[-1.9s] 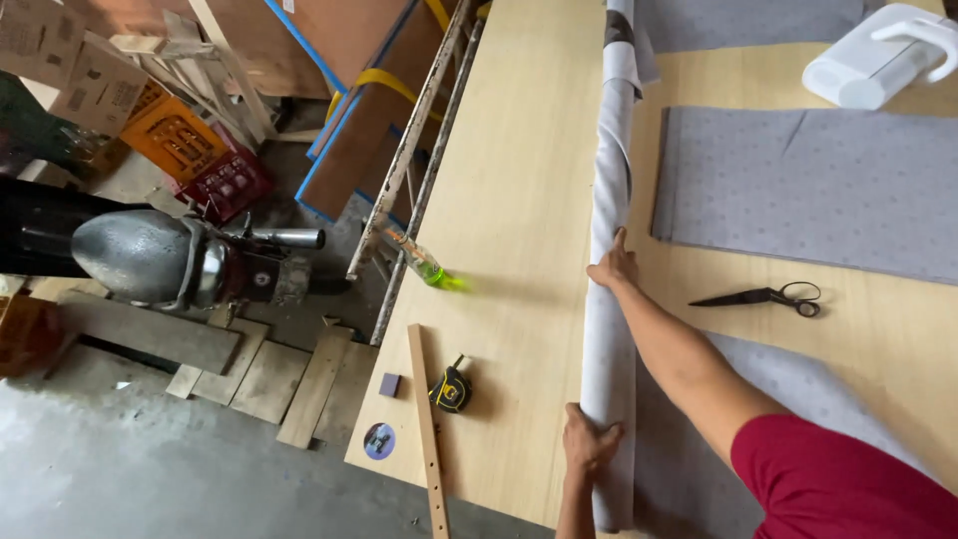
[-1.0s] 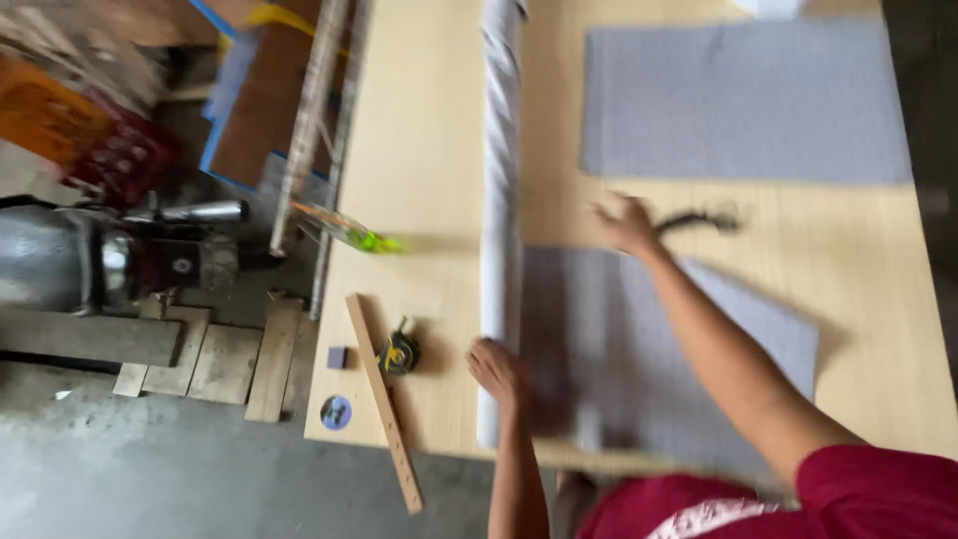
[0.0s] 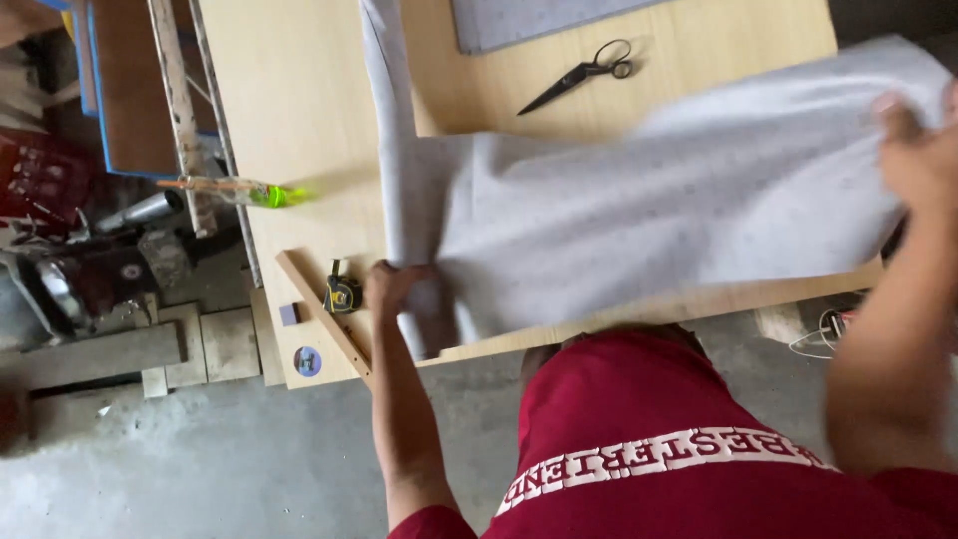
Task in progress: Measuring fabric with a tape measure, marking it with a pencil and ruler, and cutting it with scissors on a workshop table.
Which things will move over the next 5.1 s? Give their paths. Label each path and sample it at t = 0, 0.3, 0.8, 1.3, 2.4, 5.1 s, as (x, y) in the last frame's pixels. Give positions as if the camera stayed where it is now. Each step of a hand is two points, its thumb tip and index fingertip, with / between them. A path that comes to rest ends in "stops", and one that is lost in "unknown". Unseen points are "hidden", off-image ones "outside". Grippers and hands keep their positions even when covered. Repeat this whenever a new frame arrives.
grey patterned fabric roll: (554, 225) (554, 219) (587, 209) (587, 212) (570, 212) (541, 233)
left hand: (431, 275)/(406, 275) (460, 271)/(418, 274) (466, 259)/(437, 257) (424, 258)/(392, 259) (440, 269)/(411, 274) (462, 283)/(421, 281)
right hand: (874, 111)/(929, 104) (797, 207)/(822, 223) (883, 140)/(921, 148) (934, 70)/(936, 62) (757, 216)/(811, 193) unknown

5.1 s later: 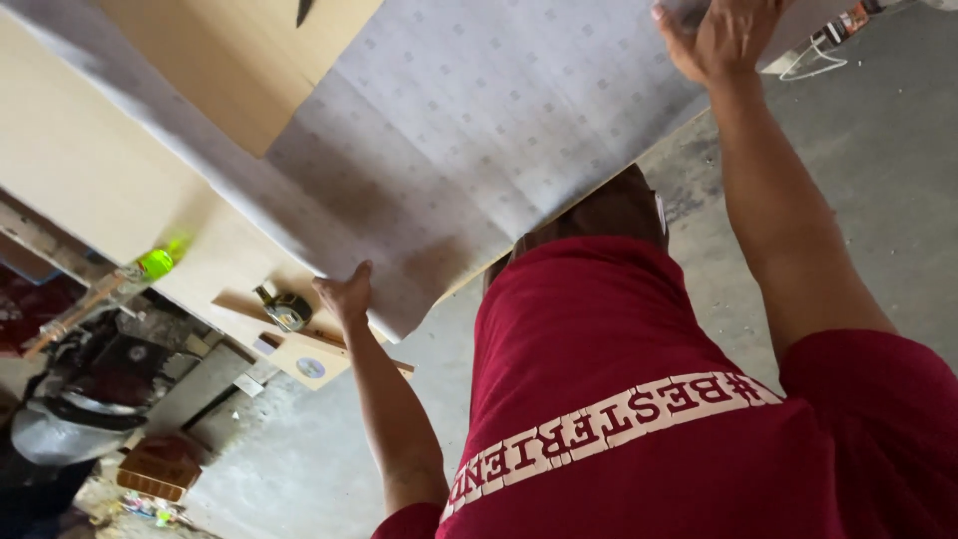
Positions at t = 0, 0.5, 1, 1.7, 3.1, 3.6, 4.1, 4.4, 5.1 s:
grey patterned fabric roll: (419, 150) (424, 150) (432, 149) (443, 140) (466, 112) (459, 118) (446, 121) (453, 118) (444, 124)
left hand: (368, 260)/(331, 277) (373, 269)/(342, 271) (376, 264)/(341, 269) (372, 263)/(324, 294) (376, 266)/(346, 291) (371, 264)/(337, 292) (367, 269)/(335, 291) (367, 268)/(341, 291) (369, 271)/(344, 280)

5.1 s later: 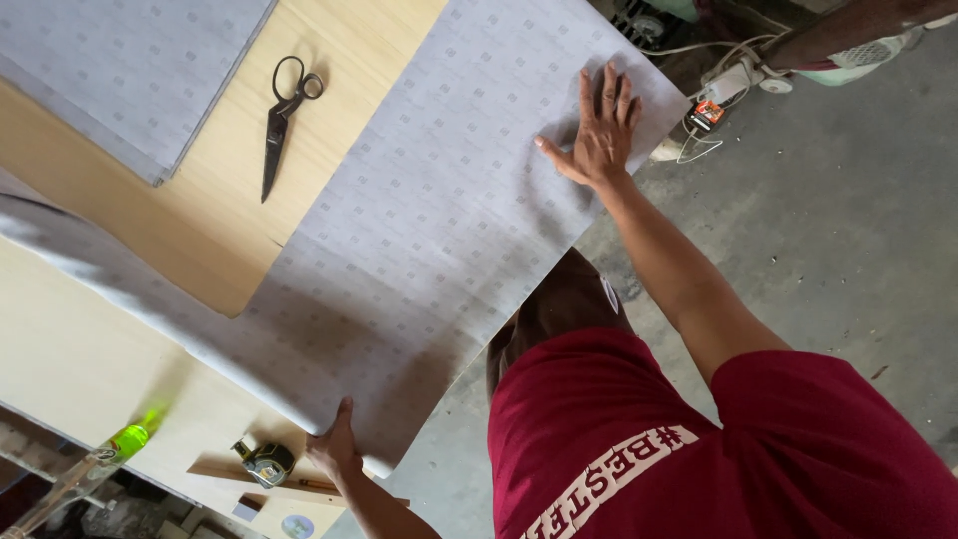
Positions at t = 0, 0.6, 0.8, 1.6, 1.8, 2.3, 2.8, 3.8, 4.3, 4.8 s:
grey patterned fabric roll: (397, 255) (399, 259) (401, 257) (414, 250) (406, 253) (403, 252) (406, 250) (445, 283) (411, 248) (411, 248)
left hand: (348, 398)/(326, 413) (345, 398)/(326, 412) (346, 397)/(319, 415) (351, 389)/(328, 422) (347, 390)/(323, 424) (342, 393)/(333, 426) (343, 390)/(327, 424) (346, 407)/(327, 423) (335, 465)/(324, 486) (308, 490)/(305, 487)
right hand: (536, 139)/(585, 72) (536, 138)/(586, 72) (537, 139)/(586, 74) (686, 101)/(689, 99) (681, 101)/(682, 99) (678, 98)/(681, 100) (681, 94)/(684, 95) (675, 121)/(660, 116) unknown

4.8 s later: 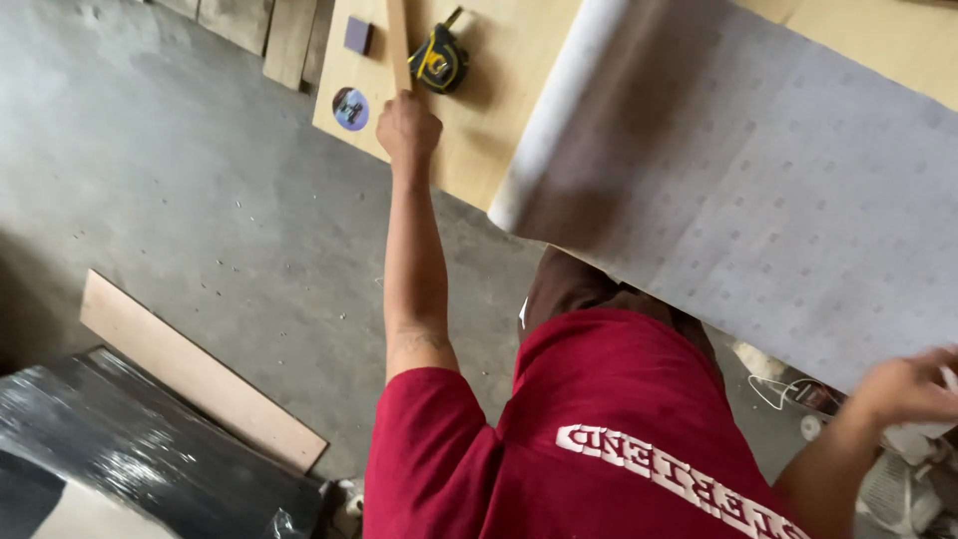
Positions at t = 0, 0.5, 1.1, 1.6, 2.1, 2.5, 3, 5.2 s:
black and yellow tape measure: (439, 64) (439, 64) (439, 64) (445, 44) (652, 337) (612, 318) (588, 302) (590, 282)
wooden ruler stick with holes: (400, 67) (396, 109) stops
yellow pencil: hidden (429, 114) (577, 201) (687, 278) (746, 349) (884, 396) (951, 434) hidden
left hand: (417, 118)/(412, 110) (429, 104)/(427, 130) (566, 202)/(570, 173) (472, 72)/(467, 14) (684, 399)/(710, 343) (643, 318)/(626, 310) (633, 291)/(608, 301) (624, 262)/(603, 274)
right hand: (957, 355)/outside (746, 224)/(750, 224) (573, 233)/(572, 225) (671, 286)/(659, 275) (716, 333)/(712, 320) (848, 414)/(867, 386) (955, 430)/(933, 433) (893, 427)/(868, 392)

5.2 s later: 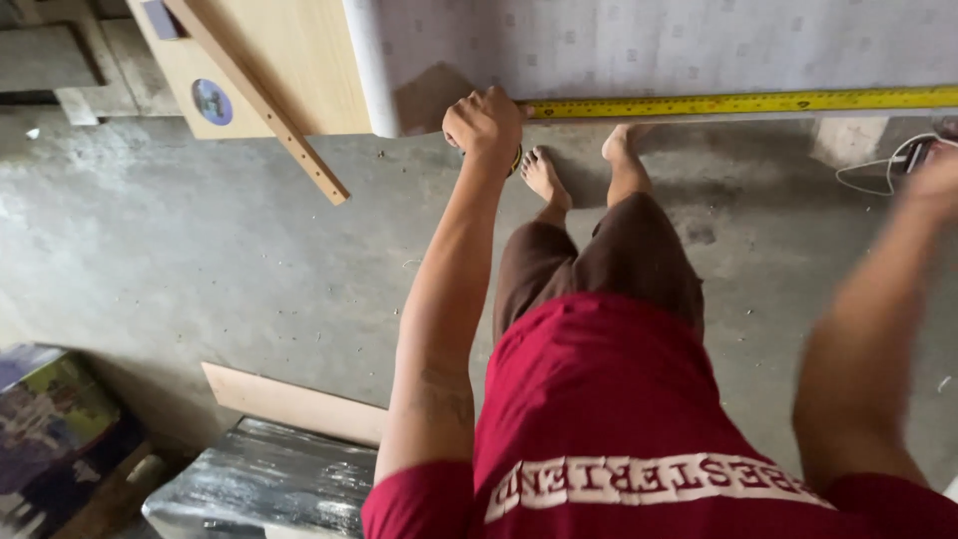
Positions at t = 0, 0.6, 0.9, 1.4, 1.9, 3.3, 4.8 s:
black and yellow tape measure: (509, 154) (497, 130) (496, 127) (498, 128) (505, 146) outside outside
yellow pencil: hidden (577, 121) (576, 126) (572, 128) (617, 136) outside outside
left hand: (527, 111)/(503, 135) (485, 118)/(493, 132) (484, 121)/(491, 130) (479, 131)/(489, 134) (483, 117)/(493, 124) outside outside
right hand: (955, 131)/(911, 103) (551, 101)/(555, 126) (550, 99)/(573, 128) (544, 100)/(565, 129) (622, 116)/(604, 133) outside outside

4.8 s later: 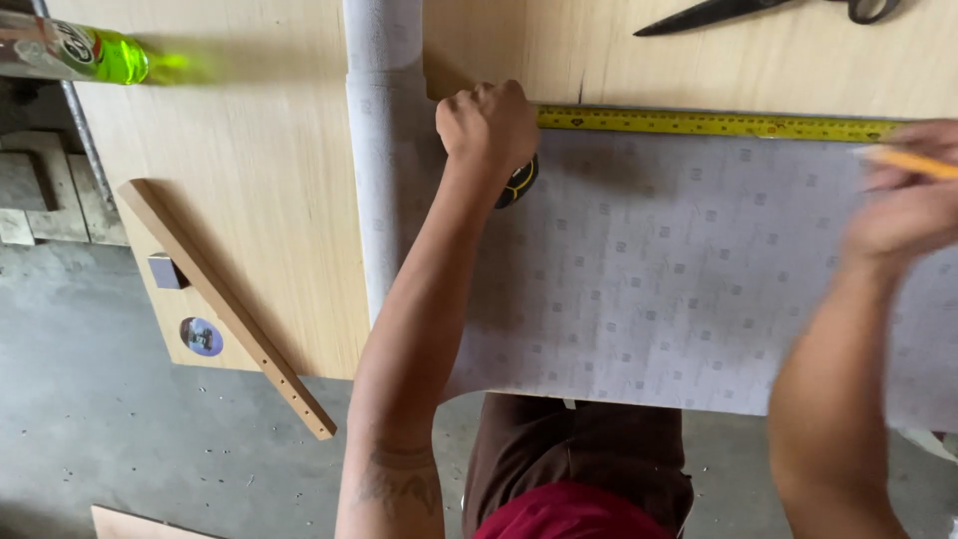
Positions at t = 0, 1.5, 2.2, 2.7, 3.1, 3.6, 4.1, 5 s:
black and yellow tape measure: (516, 177) (527, 186) (542, 248) (343, 383) (313, 319) (301, 295) stops
wooden ruler stick with holes: (228, 307) (228, 307) (228, 307) (228, 307) (228, 307) (231, 286) (534, 340) (536, 314)
yellow pencil: (913, 162) (621, 133) (832, 310) outside (904, 502) outside (554, 511) (562, 429)
left hand: (502, 125)/(509, 134) (510, 125)/(518, 137) (595, 217)/(581, 212) (315, 356)/(273, 289) (263, 275)/(189, 274) (244, 307)/(247, 309) (555, 360)/(529, 365) unknown
right hand: outside/(887, 144) (594, 92)/(606, 144) (886, 338)/(840, 296) outside/(947, 460) outside/(884, 482) outside (554, 507)/(545, 477) (553, 412)/(535, 413)

